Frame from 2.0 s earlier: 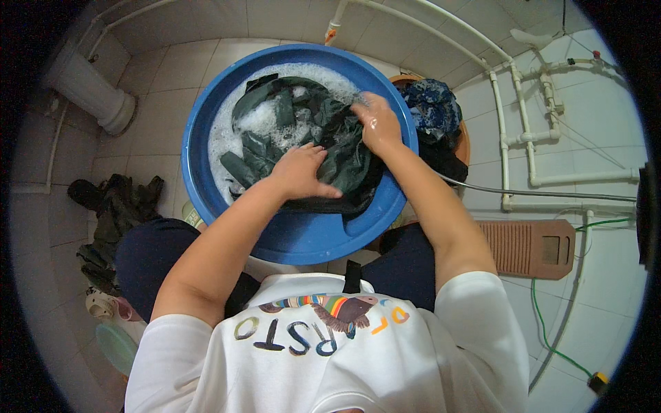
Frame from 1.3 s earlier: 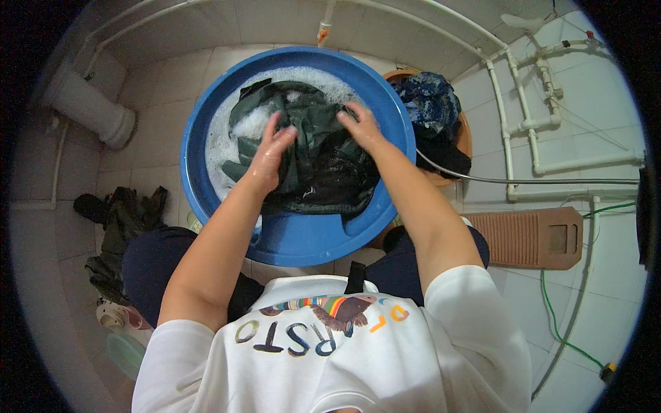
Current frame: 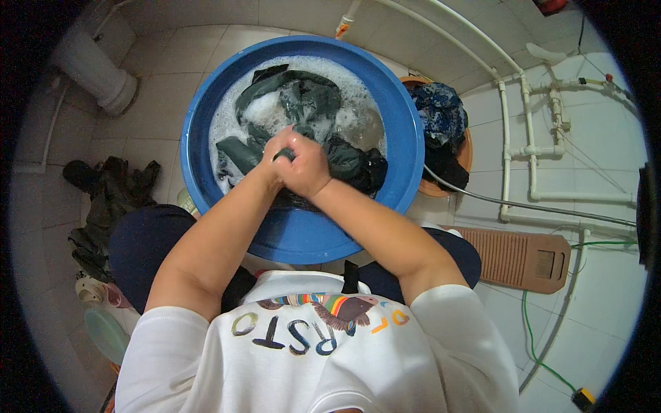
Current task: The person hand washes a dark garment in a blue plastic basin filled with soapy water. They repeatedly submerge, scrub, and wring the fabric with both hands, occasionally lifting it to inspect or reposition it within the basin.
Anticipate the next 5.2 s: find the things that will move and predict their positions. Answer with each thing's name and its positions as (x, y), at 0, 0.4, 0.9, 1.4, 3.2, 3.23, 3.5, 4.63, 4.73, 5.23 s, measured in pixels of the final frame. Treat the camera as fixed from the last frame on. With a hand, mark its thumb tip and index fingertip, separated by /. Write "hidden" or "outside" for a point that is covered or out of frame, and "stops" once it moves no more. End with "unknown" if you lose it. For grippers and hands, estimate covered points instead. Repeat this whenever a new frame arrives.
dark green and black garment: (312, 134) (312, 141) (308, 131) (307, 133) (314, 139) (314, 140) (315, 140) (301, 143) (310, 138) (308, 138)
left hand: (288, 128)/(300, 130) (304, 133)/(304, 119) (287, 114)/(304, 115) (281, 129)/(301, 132) (292, 112)/(309, 118) (288, 112)/(304, 116) (289, 116)/(288, 109) (291, 130)/(301, 130) (296, 127)/(307, 127) (286, 108)/(301, 110)
right hand: (281, 153)/(286, 142) (349, 133)/(357, 133) (279, 167)/(285, 158) (268, 153)/(278, 150) (352, 104)/(362, 103) (349, 108)/(360, 102) (347, 139)/(359, 129) (303, 120)/(314, 111) (331, 111)/(344, 105) (340, 124)/(347, 124)

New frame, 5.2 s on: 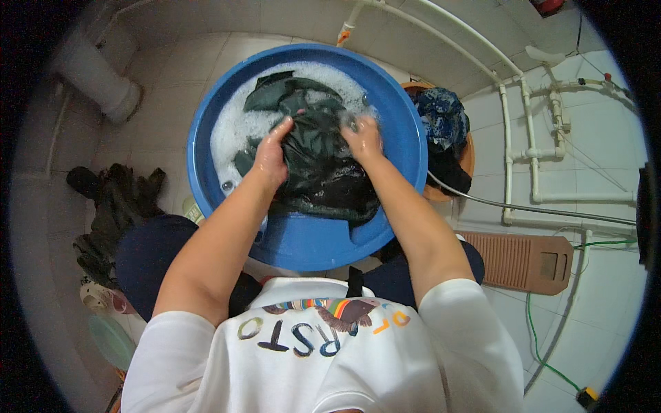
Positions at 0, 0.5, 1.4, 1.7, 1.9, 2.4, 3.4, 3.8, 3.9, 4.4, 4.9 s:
dark green and black garment: (312, 147) (315, 133) (303, 148) (317, 141) (319, 135) (309, 151) (311, 137) (314, 146) (312, 146) (304, 146) (311, 151)
left hand: (290, 117)/(305, 119) (281, 128)/(298, 126) (275, 112)/(298, 114) (275, 121)/(299, 126) (275, 128)/(294, 132) (285, 123)/(298, 125) (292, 137)/(303, 139) (299, 123)/(320, 133) (293, 124)/(310, 128) (274, 118)/(302, 122) (287, 140)/(304, 141)
right hand: (342, 132)/(350, 131) (278, 154)/(290, 145) (315, 139)/(327, 118) (269, 181)/(282, 173) (270, 166)/(278, 160) (339, 132)/(357, 128) (284, 140)/(296, 143) (335, 117)/(348, 119) (346, 128)/(360, 130) (296, 144)/(308, 138) (305, 134)/(313, 142)

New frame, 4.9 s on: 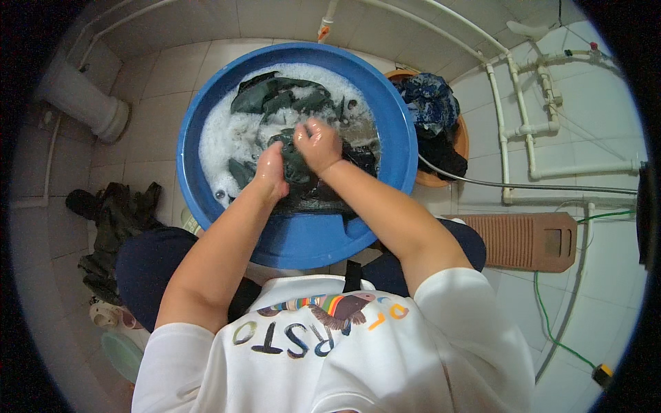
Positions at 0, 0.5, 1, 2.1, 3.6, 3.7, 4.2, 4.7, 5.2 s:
dark green and black garment: (297, 149) (303, 147) (283, 141) (302, 144) (290, 148) (288, 149) (288, 157) (292, 146) (298, 159)
left hand: (273, 141)/(291, 140) (274, 124)/(296, 126) (257, 122)/(286, 122) (278, 127)/(278, 123) (257, 160)/(251, 151) (250, 175)/(245, 164) (275, 153)/(274, 122) (233, 106)/(255, 98) (271, 121)/(277, 115)
right hand: (289, 133)/(299, 140) (332, 126)/(345, 124) (275, 149)/(285, 142) (338, 139)/(348, 134) (308, 108)/(317, 86) (308, 121)/(315, 99) (316, 164)/(323, 150) (337, 126)/(333, 116) (333, 133)/(341, 129)

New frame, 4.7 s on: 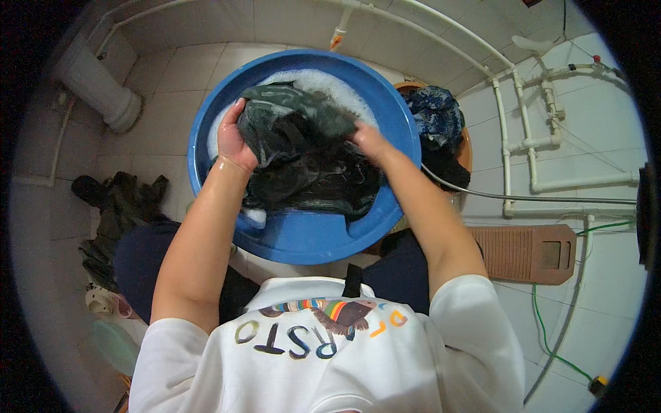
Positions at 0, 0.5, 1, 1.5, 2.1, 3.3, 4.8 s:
dark green and black garment: (304, 147) (308, 162) (299, 139) (310, 142) (308, 157) (314, 146) (314, 139)
left hand: (251, 103)/(273, 97) (285, 121)/(291, 116) (275, 117)/(292, 119) (285, 135)/(296, 133) (286, 133)/(288, 117) (282, 127)/(287, 141) (284, 126)/(293, 135)
right hand: (348, 132)/(344, 122) (343, 140)/(351, 136) (277, 161)/(288, 154) (275, 158)/(282, 158) (344, 133)/(357, 131) (275, 159)/(280, 158) (278, 152)/(283, 153)

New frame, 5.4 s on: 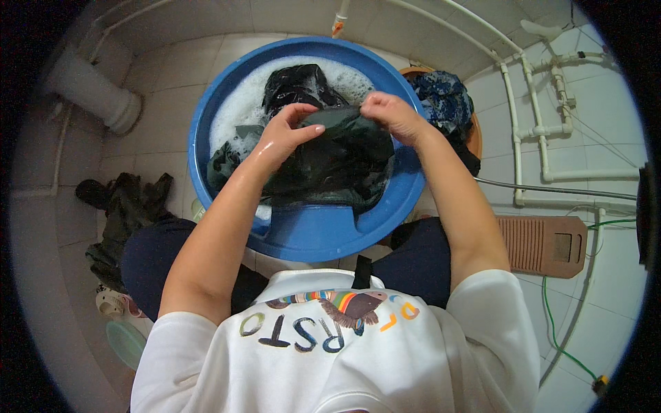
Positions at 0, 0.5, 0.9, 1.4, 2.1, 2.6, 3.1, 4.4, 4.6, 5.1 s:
dark green and black garment: (318, 147) (316, 144) (317, 137) (317, 150) (306, 146) (313, 145) (310, 148) (312, 143) (313, 154) (303, 144)
left hand: (323, 131)/(316, 113) (285, 133)/(268, 132) (250, 96)/(265, 92) (316, 132)/(314, 122) (296, 115)/(314, 117) (297, 114)/(305, 118) (284, 120)/(286, 110) (281, 111)/(300, 115) (287, 118)/(290, 115) (280, 108)/(301, 110)
right hand: (364, 110)/(369, 114) (423, 67)/(416, 75) (376, 102)/(372, 103) (351, 121)/(361, 123) (297, 104)/(304, 116) (347, 83)/(352, 92) (336, 113)/(348, 103) (337, 97)/(347, 99) (359, 130)/(367, 135) (258, 182)/(266, 168)

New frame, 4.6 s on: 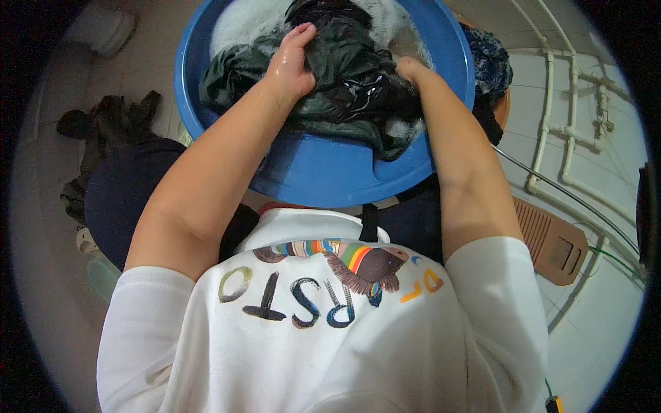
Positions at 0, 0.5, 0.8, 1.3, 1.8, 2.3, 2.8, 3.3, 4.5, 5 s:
dark green and black garment: (330, 76) (328, 60) (324, 87) (330, 76) (317, 97) (338, 73) (329, 68) (339, 47) (343, 67) (336, 69)
left hand: (311, 29)/(313, 26) (305, 14)/(333, 21) (308, 33)/(323, 33) (311, 26)/(323, 31) (309, 14)/(336, 19) (271, 48)/(292, 48) (298, 34)/(307, 29) (301, 31)/(322, 28) (351, 37)/(354, 38) (317, 25)/(336, 32)
right hand: (387, 63)/(395, 71) (261, 99)/(274, 82) (319, 37)/(332, 44) (369, 25)/(392, 20) (305, 50)/(309, 38) (256, 78)/(273, 76) (371, 50)/(391, 47) (285, 73)/(297, 54) (377, 14)/(380, 29) (389, 63)/(393, 68)

